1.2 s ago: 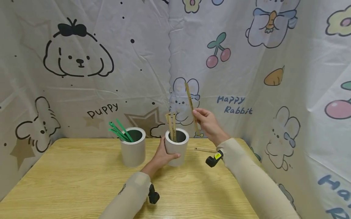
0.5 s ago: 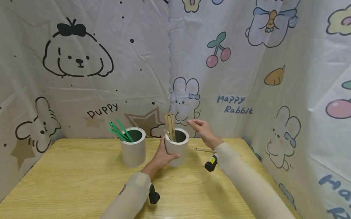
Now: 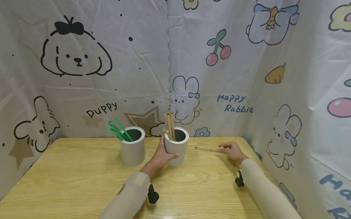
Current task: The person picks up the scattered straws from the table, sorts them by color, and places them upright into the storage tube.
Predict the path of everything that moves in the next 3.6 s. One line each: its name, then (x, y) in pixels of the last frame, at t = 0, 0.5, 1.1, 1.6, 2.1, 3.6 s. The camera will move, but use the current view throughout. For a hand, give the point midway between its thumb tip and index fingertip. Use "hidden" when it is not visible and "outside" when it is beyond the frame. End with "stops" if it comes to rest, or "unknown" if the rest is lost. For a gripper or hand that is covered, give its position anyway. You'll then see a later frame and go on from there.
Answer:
tan paper straw: (210, 150) (210, 152) (202, 113) (179, 104) (163, 114) (168, 114)
right hand: (216, 146) (216, 152) (202, 117) (182, 109) (179, 117) (174, 127)

